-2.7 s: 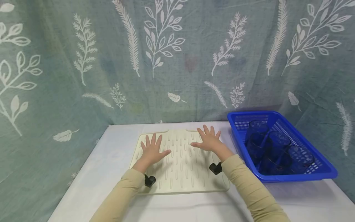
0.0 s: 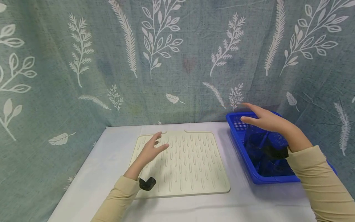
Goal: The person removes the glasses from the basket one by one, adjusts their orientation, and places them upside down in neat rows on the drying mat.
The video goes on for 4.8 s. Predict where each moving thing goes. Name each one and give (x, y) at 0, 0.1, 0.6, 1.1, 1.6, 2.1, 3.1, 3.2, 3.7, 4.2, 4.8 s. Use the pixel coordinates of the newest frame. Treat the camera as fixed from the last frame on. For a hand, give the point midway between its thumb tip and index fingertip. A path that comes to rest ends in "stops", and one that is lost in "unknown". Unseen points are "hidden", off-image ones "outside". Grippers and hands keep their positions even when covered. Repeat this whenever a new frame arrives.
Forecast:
left hand: (158, 137) (158, 137) (155, 136) (155, 137) (157, 138) (159, 139) (166, 143) (167, 143) (168, 145) (168, 146) (167, 148)
right hand: (235, 111) (238, 110) (254, 112) (267, 119) (277, 123) (286, 129) (294, 138) (294, 140) (293, 145) (291, 151) (292, 154)

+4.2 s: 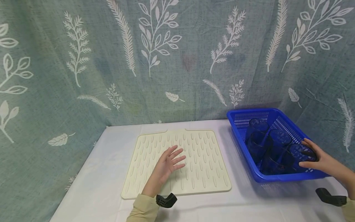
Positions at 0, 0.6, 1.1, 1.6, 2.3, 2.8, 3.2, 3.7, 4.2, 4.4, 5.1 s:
blue translucent glass: (297, 158) (297, 158) (298, 157) (306, 154) (312, 141) (303, 130) (281, 126) (252, 125) (233, 127) (228, 128) (213, 131)
right hand: (293, 148) (294, 152) (297, 150) (308, 145) (315, 129) (308, 115) (282, 112) (251, 110) (231, 112) (224, 112) (209, 116)

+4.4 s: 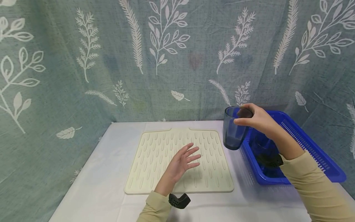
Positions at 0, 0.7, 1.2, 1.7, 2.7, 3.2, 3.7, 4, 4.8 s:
blue translucent glass: (235, 128) (219, 131) (210, 133) (205, 131) (199, 134) (197, 135) (195, 136) (194, 136) (191, 138)
left hand: (184, 144) (187, 142) (185, 142) (187, 142) (184, 139) (181, 139) (178, 138) (176, 138) (170, 133)
right hand: (231, 113) (215, 116) (207, 118) (204, 117) (202, 124) (201, 126) (200, 128) (201, 129) (199, 138)

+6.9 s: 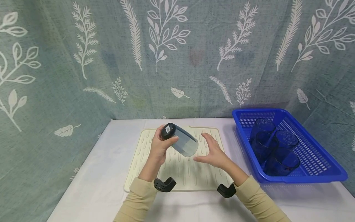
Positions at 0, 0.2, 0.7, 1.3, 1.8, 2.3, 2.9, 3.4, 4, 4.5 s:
blue translucent glass: (181, 140) (180, 140) (173, 140) (164, 139) (159, 137) (156, 134) (153, 130) (151, 130) stops
left hand: (166, 131) (166, 131) (161, 130) (156, 130) (151, 128) (148, 124) (147, 119) (145, 120) (143, 120) (142, 121)
right hand: (191, 145) (192, 145) (194, 144) (195, 144) (199, 145) (203, 146) (211, 144) (221, 142) (237, 142) (251, 141)

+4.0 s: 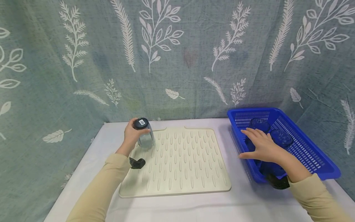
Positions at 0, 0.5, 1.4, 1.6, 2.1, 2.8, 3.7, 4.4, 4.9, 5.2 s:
right hand: (233, 143) (247, 141) (271, 143) (274, 143) (277, 144) (283, 145) (278, 155) (273, 157) stops

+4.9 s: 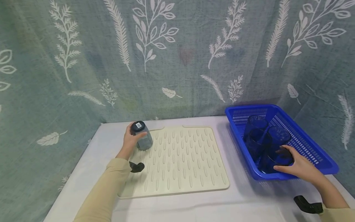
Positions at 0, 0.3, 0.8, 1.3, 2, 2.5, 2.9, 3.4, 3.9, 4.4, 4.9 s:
blue translucent glass: (276, 160) (276, 160) (278, 158) (281, 151) (283, 133) (270, 123) (258, 119) (246, 115) (236, 115) (227, 114) (221, 112)
right hand: (271, 156) (272, 156) (276, 151) (282, 142) (286, 122) (272, 111) (261, 106) (248, 102) (237, 102) (230, 101) (224, 102)

